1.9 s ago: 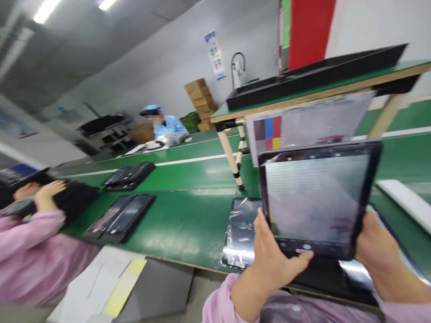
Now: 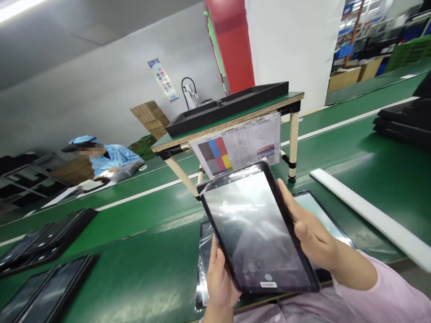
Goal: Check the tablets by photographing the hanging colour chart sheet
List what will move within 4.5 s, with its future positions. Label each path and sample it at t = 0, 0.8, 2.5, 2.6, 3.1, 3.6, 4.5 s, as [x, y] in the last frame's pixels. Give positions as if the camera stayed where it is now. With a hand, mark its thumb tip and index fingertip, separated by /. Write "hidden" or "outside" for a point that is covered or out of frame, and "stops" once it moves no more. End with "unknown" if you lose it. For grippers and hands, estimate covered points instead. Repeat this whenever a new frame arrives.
black tablet: [256, 231] [264, 246] [273, 278] stops
black tablet: [323, 220] [313, 229] [258, 213] [252, 211] [250, 212] stops
left hand: [218, 248]/[213, 232] [242, 245]/[238, 238] [262, 268]/[218, 236] [256, 266]/[209, 240] [254, 260]/[202, 249] [259, 261]/[207, 250] [264, 259]/[208, 248]
right hand: [294, 221]/[275, 181] [333, 215]/[334, 223] [295, 212]/[274, 199] [285, 206]/[265, 212] [283, 209]/[260, 222] [283, 213]/[262, 225] [282, 212]/[264, 227]

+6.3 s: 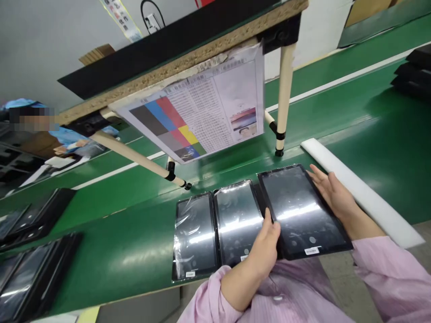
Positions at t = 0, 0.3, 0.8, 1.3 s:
black tablet: [300, 212] [296, 210] [289, 208] [289, 208]
left hand: [277, 219]/[269, 208] [269, 250]/[277, 229] [231, 233]/[235, 219] [191, 241]/[193, 228]
right hand: [330, 167]/[308, 164] [317, 176]/[305, 162] [298, 212]/[283, 198] [277, 227]/[258, 210]

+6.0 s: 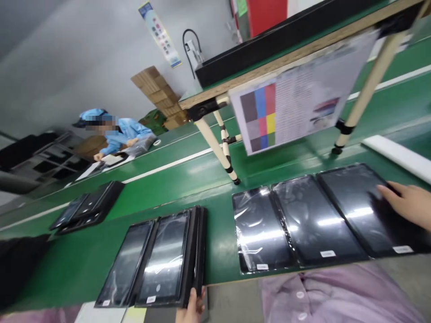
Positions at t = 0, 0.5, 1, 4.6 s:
black tablet: [126, 263] [147, 248] [137, 258] [280, 214]
black tablet: [167, 257] [187, 243] [183, 236] [349, 204]
black tray: [146, 261] [168, 246] [161, 247] [314, 214]
black tray: [152, 269] [171, 254] [176, 246] [175, 240]
left hand: [200, 285]/[197, 290] [205, 274]/[201, 286] [193, 266]/[199, 282] [244, 249]/[250, 239]

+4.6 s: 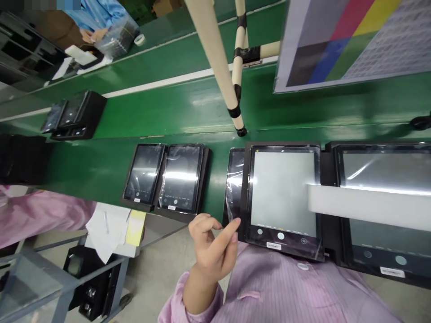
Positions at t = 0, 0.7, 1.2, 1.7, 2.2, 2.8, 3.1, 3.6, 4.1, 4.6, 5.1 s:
black tablet: [284, 197] [284, 197] [284, 197] [284, 197] [284, 197] [277, 193] [281, 203] [332, 222] outside [418, 187] [418, 193]
left hand: [227, 230]/[239, 222] [385, 268]/[417, 268] [387, 267]/[399, 250] [327, 273]/[323, 249] [295, 257]/[301, 237] [261, 237]/[229, 199] [246, 209]/[247, 204] [264, 248]/[261, 209] outside/[291, 209] [357, 251]/[288, 226] [376, 264]/[298, 248]

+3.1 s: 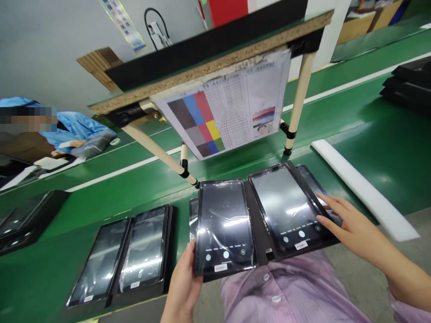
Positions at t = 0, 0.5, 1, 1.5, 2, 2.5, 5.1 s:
black tablet: [224, 226] [226, 218] [245, 188] [245, 187] [242, 189] [234, 208] hidden
left hand: [193, 239]/[201, 238] [193, 252]/[195, 230] [217, 261]/[198, 218] [256, 233]/[195, 227] [257, 234]/[191, 231] [197, 246]/[188, 223] unknown
right hand: [318, 212]/[312, 195] [259, 236]/[255, 196] [292, 189]/[260, 199] [295, 192]/[272, 205] [291, 193]/[268, 205] [296, 204]/[252, 193] unknown

